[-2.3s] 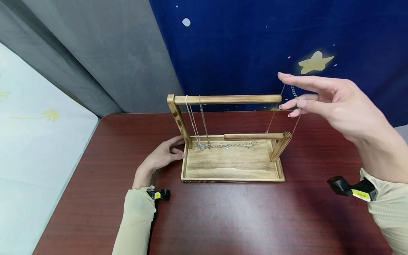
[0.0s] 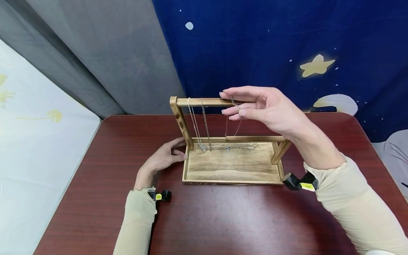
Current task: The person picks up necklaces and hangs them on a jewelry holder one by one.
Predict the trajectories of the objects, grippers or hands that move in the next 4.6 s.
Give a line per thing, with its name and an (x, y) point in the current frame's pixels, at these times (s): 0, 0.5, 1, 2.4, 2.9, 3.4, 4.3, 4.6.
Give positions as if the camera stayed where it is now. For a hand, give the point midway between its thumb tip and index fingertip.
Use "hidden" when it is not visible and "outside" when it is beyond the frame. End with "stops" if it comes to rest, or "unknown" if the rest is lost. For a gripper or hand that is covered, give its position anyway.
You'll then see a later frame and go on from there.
thin silver necklace: (233, 123) (226, 125) (220, 126) (217, 123) stops
right hand: (227, 102) (218, 104) (210, 110) (224, 121) (235, 123) (241, 127) (247, 139) (246, 145)

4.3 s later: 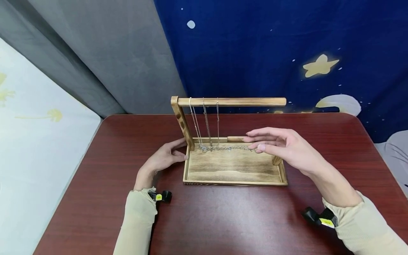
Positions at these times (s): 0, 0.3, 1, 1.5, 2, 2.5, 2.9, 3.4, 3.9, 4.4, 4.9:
right hand: (249, 140) (248, 146) (243, 152) (242, 153) (241, 151) (242, 151) (241, 150) (244, 153) (240, 149) (241, 149) (238, 153)

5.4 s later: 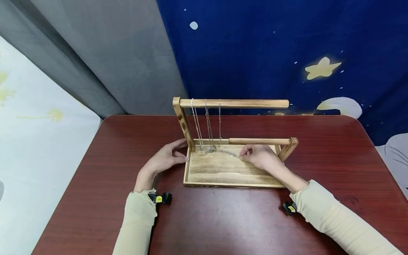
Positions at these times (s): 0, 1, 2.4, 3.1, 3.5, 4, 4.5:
thick silver chain necklace with pendant: (231, 154) (231, 156) (229, 157) (229, 160) (233, 159) (239, 163) (246, 159)
right hand: (237, 158) (236, 154) (231, 158) (235, 159) (238, 154) (244, 151) (253, 148)

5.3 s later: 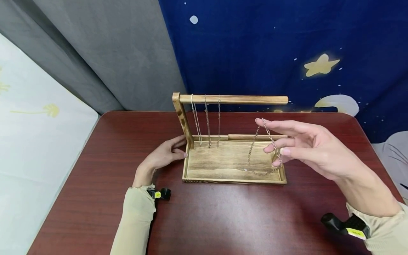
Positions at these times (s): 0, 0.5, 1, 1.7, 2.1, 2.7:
thick silver chain necklace with pendant: (260, 150) (278, 150) (303, 144) (316, 132) (315, 128) (314, 115)
right hand: (271, 137) (290, 132) (322, 124) (343, 107) (341, 103) (336, 87)

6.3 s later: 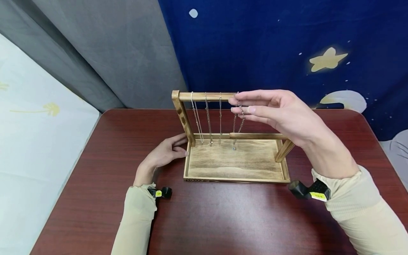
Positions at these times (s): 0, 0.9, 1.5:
right hand: (238, 103) (247, 110) (257, 118)

